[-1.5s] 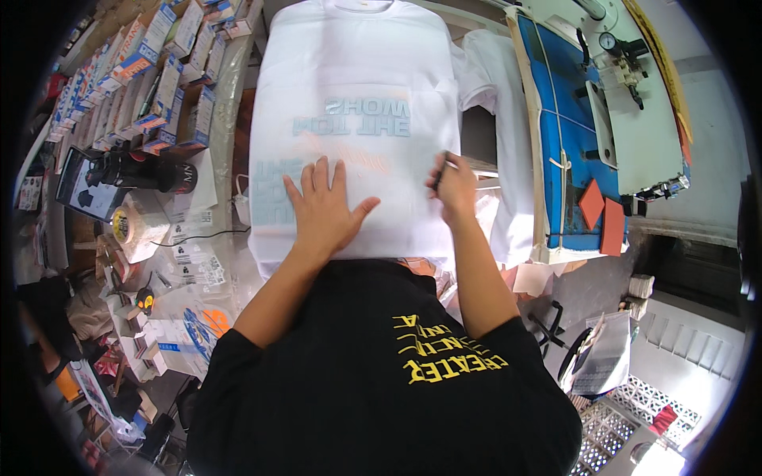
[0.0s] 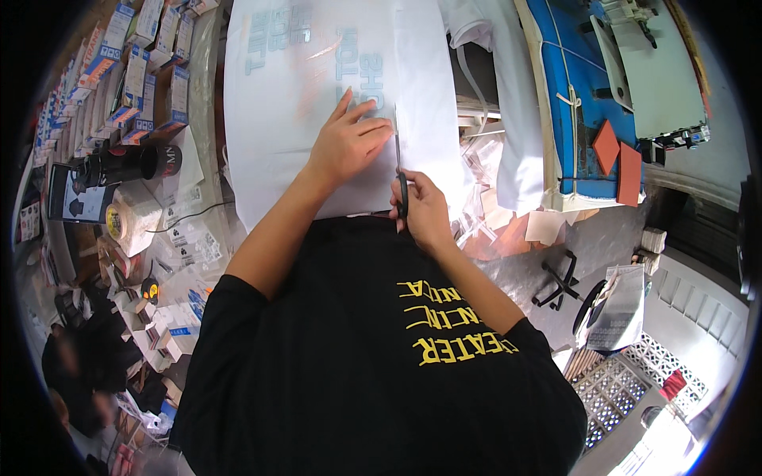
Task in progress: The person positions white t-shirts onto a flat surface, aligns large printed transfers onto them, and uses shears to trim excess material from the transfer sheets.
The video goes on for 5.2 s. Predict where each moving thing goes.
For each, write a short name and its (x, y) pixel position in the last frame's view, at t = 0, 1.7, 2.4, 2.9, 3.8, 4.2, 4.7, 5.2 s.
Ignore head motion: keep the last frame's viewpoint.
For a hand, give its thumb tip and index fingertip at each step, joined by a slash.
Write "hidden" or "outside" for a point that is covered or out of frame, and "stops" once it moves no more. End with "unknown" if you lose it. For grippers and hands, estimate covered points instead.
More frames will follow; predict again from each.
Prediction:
black-handled shears: (400, 176) (401, 72) (427, 136) (525, 148) hidden hidden hidden hidden
"Built for the Drive" transfer sheet: (317, 65) (320, 91) (284, 97) (236, 112) (336, 70) (332, 55) (338, 53) (344, 63)
left hand: (383, 137)/(387, 129) (374, 160)/(378, 151) (298, 152)/(259, 123) (174, 160)/(179, 155) (283, 137)/(274, 111) (289, 125)/(278, 100) (250, 115)/(241, 97) (216, 58)/(231, 57)
right hand: (393, 182)/(395, 173) (395, 75)/(394, 77) (430, 128)/(425, 119) (532, 160)/(540, 139) (507, 79)/(505, 69) (404, 109)/(409, 89) (422, 96)/(428, 76) (456, 45)/(441, 54)

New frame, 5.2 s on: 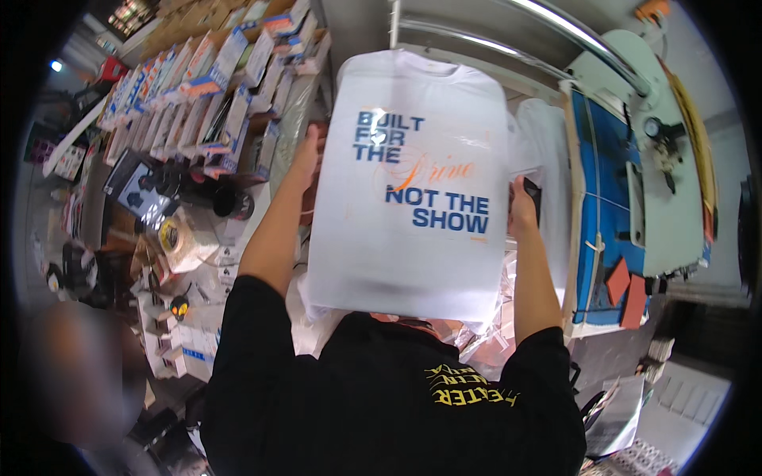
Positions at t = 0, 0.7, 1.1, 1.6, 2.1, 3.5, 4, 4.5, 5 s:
"Built for the Drive" transfer sheet: (420, 174) (429, 170) (421, 167) (422, 168) (416, 170) (416, 170) (402, 182) (357, 194) (224, 274)
"Supra Division" car transfer sheet: (233, 352) (233, 352) (233, 352) (233, 352) (233, 352) (233, 352) (233, 352) (240, 361) (252, 360)
left hand: (315, 131)/(327, 134) (362, 249)/(356, 223) (363, 249)/(355, 224) (361, 250)/(354, 225) (356, 250)/(349, 224) (361, 249)/(351, 223) (340, 219)/(326, 209) (224, 324)/(216, 326) (223, 351)/(211, 358)
right hand: (515, 180)/(500, 185) (468, 258)/(482, 234) (470, 250)/(482, 230) (470, 250)/(480, 231) (465, 252)/(477, 233) (470, 249)/(479, 229) (458, 253)/(459, 234) (403, 247)/(402, 243) (221, 318)/(217, 313)

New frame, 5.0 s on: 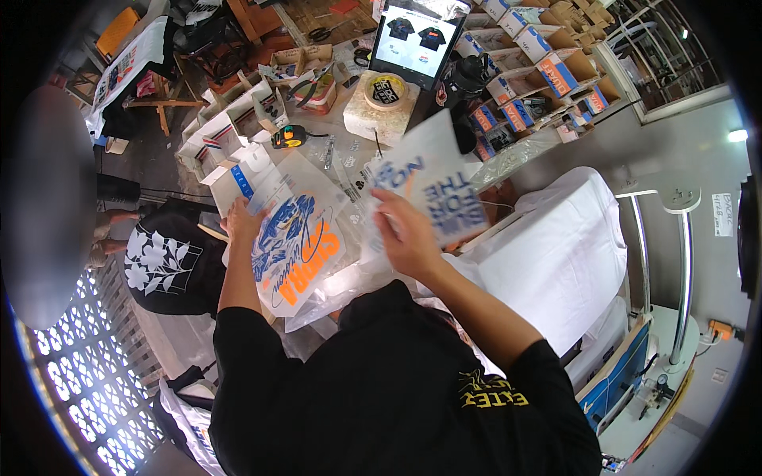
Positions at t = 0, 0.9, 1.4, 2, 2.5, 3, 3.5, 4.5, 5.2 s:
black-handled shears: hidden hidden (649, 442) (642, 447) (552, 430) (495, 370) (498, 372) (525, 360) (484, 383)
"Built for the Drive" transfer sheet: (423, 190) (384, 227) stops
"Supra Division" car transfer sheet: (287, 246) (574, 251) (586, 300) (579, 299) (566, 298) (567, 312) (567, 317) (559, 330) (562, 323)
left hand: (267, 209)/(245, 199) (540, 304)/(548, 293) (540, 315)/(555, 293) (516, 340)/(537, 331) (516, 340)/(520, 342) (517, 349)/(523, 351) (517, 351)/(524, 355) (514, 369)/(522, 374) (517, 327)/(536, 319)
right hand: (379, 218)/(381, 211) (651, 395)/(654, 390) (638, 458)/(634, 461) (639, 457)/(644, 453) (553, 439)/(559, 426) (490, 375)/(487, 366) (496, 375)/(492, 366) (522, 362)/(520, 353) (478, 389)/(480, 378)

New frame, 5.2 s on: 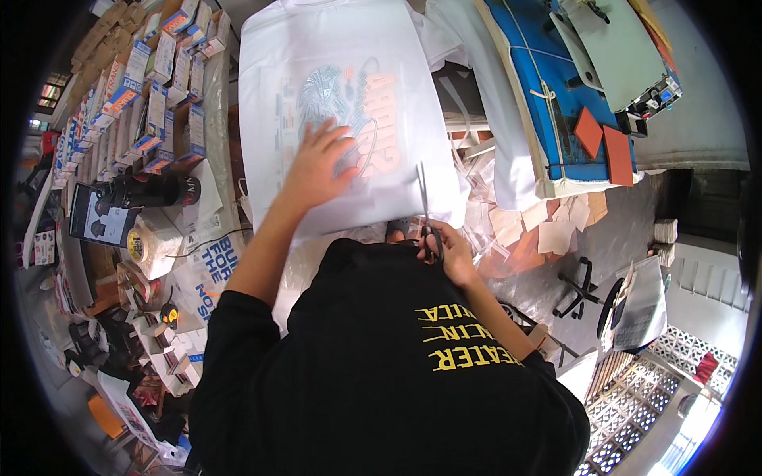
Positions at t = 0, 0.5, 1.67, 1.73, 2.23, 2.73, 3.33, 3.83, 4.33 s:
black-handled shears: (427, 221) (405, 208) (409, 166) (409, 164) (414, 138) (414, 217) (399, 202) (398, 204) (395, 183)
"Supra Division" car transfer sheet: (335, 123) (330, 131) (332, 147) (331, 148) (336, 157) (300, 117) (300, 124) (302, 124) (308, 135)
left hand: (353, 169)/(351, 142) (393, 178)/(393, 154) (397, 182)/(399, 177) (397, 184)/(399, 180) (387, 208)/(374, 188) (334, 150)/(328, 124) (367, 174)/(376, 165) (369, 174)/(377, 164) (371, 184)/(381, 175)
right hand: (425, 236)/(423, 221) (400, 221)/(403, 211) (409, 177)/(403, 170) (410, 175)/(404, 169) (411, 142)/(412, 138) (416, 235)/(410, 220) (395, 215)/(395, 203) (393, 217)/(394, 206) (388, 191)/(390, 186)

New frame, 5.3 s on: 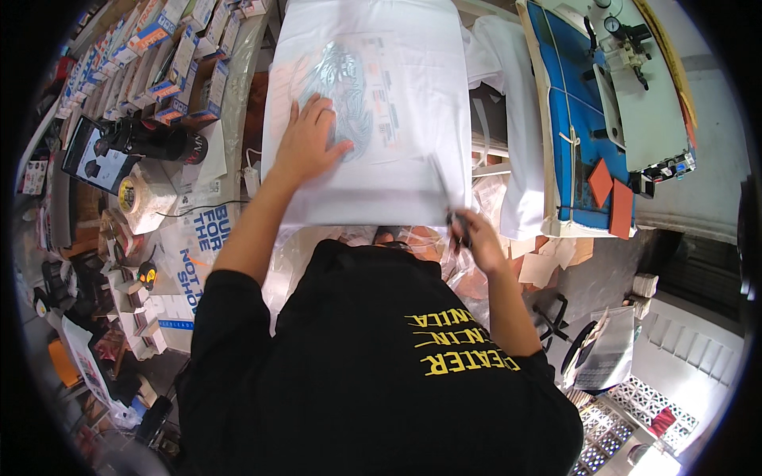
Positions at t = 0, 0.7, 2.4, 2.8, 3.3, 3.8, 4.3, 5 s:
black-handled shears: (452, 212) (407, 196) (434, 137) (529, 211) hidden hidden hidden hidden
"Supra Division" car transfer sheet: (335, 101) (343, 101) (329, 139) (215, 88) (353, 77) (353, 81) (363, 58) (368, 56)
left hand: (348, 145)/(333, 114) (390, 159)/(396, 154) (332, 206)/(340, 200) (281, 61)/(273, 57) (401, 141)/(409, 127) (323, 145)/(316, 116) (343, 122)/(331, 94) (341, 114)/(325, 89)
right hand: (456, 220)/(447, 213) (401, 205)/(400, 197) (435, 142)/(435, 134) (532, 223)/(536, 200) (700, 114)/(696, 104) (453, 123)/(455, 101) (412, 132)/(420, 106) (420, 125)/(436, 100)

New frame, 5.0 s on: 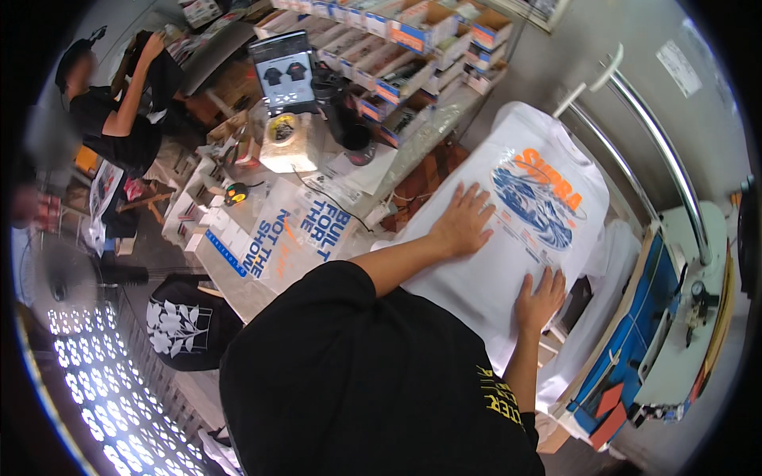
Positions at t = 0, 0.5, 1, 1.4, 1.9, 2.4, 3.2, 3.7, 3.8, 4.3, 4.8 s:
"Supra Division" car transfer sheet: (532, 202) (527, 201) (518, 214) (519, 214) (520, 215) (521, 217) (525, 215) (519, 214) stops
left hand: (487, 232)/(489, 205) (466, 225)/(474, 201) (452, 236)/(463, 214) stops
right hand: (527, 278)/(549, 267) (529, 277)/(549, 266) (522, 293)/(540, 280) stops

